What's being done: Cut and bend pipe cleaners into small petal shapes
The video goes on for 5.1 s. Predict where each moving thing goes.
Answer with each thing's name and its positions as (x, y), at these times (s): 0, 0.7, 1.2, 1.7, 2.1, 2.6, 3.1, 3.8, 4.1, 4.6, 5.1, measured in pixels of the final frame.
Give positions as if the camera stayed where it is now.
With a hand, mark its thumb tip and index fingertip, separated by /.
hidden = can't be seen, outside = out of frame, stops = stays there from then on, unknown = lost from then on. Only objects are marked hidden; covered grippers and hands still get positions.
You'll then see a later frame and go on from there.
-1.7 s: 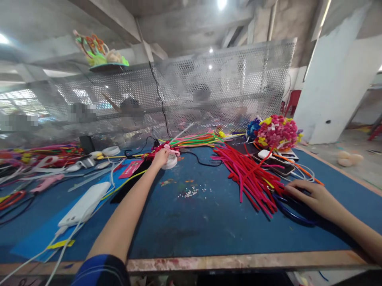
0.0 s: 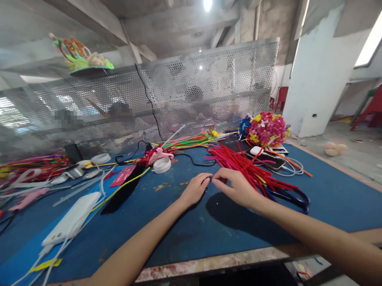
bunch of small white beads: hidden hidden (211, 190) (208, 193) (206, 196) (204, 200) (203, 205) (197, 198) (197, 198) hidden hidden
left hand: (210, 179)/(214, 177) (232, 215)/(232, 188) (220, 192)/(221, 185) (218, 200)/(225, 193) (212, 199)/(219, 187) (201, 203)/(211, 197) (201, 199)/(207, 199) (166, 158)/(169, 157) (166, 161)/(167, 160) (167, 160)/(167, 160) (176, 165)/(178, 164)
right hand: (214, 181)/(213, 186) (225, 162)/(223, 163) (228, 162)/(226, 162) (227, 162)/(225, 164) (227, 163)/(224, 165) (226, 163)/(224, 165) (225, 164)/(223, 167) (224, 165)/(222, 168) (223, 166)/(220, 169) (188, 203)/(186, 189) (194, 216)/(187, 212)

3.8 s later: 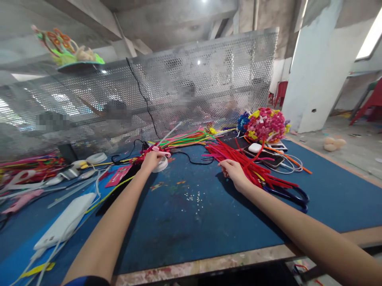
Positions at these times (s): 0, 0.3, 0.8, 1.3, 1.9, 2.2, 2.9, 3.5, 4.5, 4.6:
bunch of small white beads: (193, 199) (193, 199) hidden hidden (198, 211) hidden hidden (215, 203) stops
left hand: (162, 157)/(165, 156) (161, 160)/(164, 159) (162, 159)/(163, 159) (172, 165)/(174, 163) (180, 170)/(183, 169) (181, 171)/(183, 170) (181, 171)/(184, 170) (177, 172)/(180, 171) stops
right hand: (221, 164)/(219, 166) (220, 164)/(217, 167) (184, 204)/(182, 188) (189, 217)/(183, 213) (194, 221)/(184, 207) (202, 213)/(195, 212) (212, 211)/(216, 214) (182, 172)/(180, 174) (160, 167)/(159, 166) (171, 185)/(169, 182)

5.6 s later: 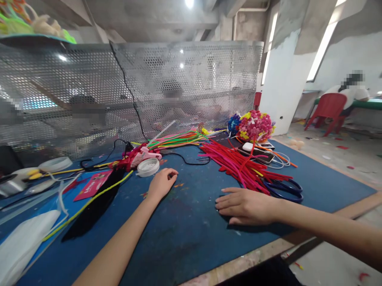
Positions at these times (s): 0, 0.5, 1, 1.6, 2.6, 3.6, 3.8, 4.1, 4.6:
left hand: (175, 176)/(178, 176) (176, 175)/(178, 175) (177, 175)/(178, 175) (210, 176)/(212, 174) (204, 179)/(202, 167) (210, 180)/(217, 169) (207, 180)/(214, 172) (209, 181)/(209, 170) (208, 181)/(210, 171)
right hand: (231, 226)/(219, 219) (224, 224)/(219, 197) (256, 222)/(236, 216) (250, 218)/(253, 221) (259, 220)/(242, 214) (222, 181)/(219, 183) (207, 181)/(209, 180) (252, 201)/(242, 197) (285, 227)/(273, 228)

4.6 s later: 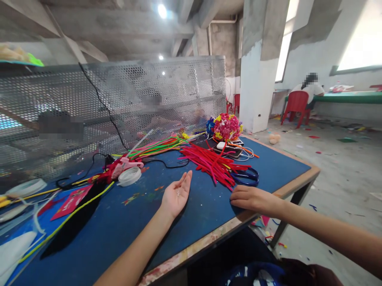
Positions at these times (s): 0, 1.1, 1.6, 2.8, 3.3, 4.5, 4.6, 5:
left hand: (182, 182)/(185, 173) (183, 183)/(186, 170) (184, 179)/(196, 176) (176, 177)/(184, 172) (176, 178)/(183, 173) (234, 191)/(231, 191) (234, 189)/(232, 189) (236, 185)/(232, 186)
right hand: (237, 207)/(233, 210) (219, 182)/(217, 183) (221, 183)/(218, 184) (232, 202)/(219, 201) (248, 204)/(237, 205) (252, 190)/(245, 193) (251, 185)/(243, 187) (244, 189)/(241, 193)

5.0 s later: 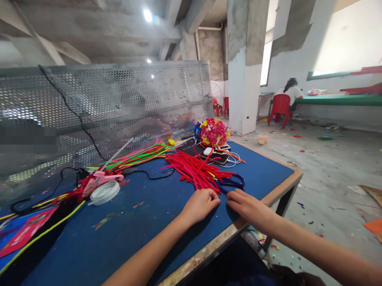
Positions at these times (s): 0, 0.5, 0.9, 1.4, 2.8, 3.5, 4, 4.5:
dark blue scissors: (231, 183) (228, 175) stops
left hand: (221, 199)/(217, 201) (194, 182)/(188, 190) (210, 187)/(201, 198) (223, 221)/(214, 212) (194, 190)/(188, 192) (193, 188)/(188, 190) (193, 187)/(188, 189) (193, 185)/(199, 176)
right hand: (230, 203)/(228, 206) (230, 176)/(225, 178) (240, 170)/(235, 172) (249, 173)/(242, 175) unknown

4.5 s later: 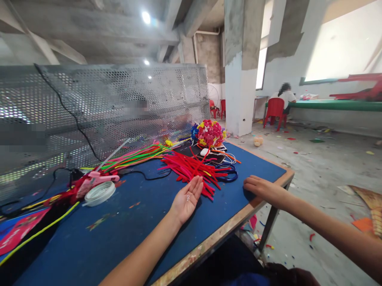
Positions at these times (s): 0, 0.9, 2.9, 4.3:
bunch of small white beads: (188, 199) (144, 187) hidden hidden
left hand: (190, 185)/(196, 176) (137, 178)/(140, 168) (110, 202)/(106, 201) (92, 219)/(89, 224)
right hand: (249, 189)/(246, 195) (164, 211)/(165, 214) (166, 215)/(164, 218) (166, 214)/(164, 220)

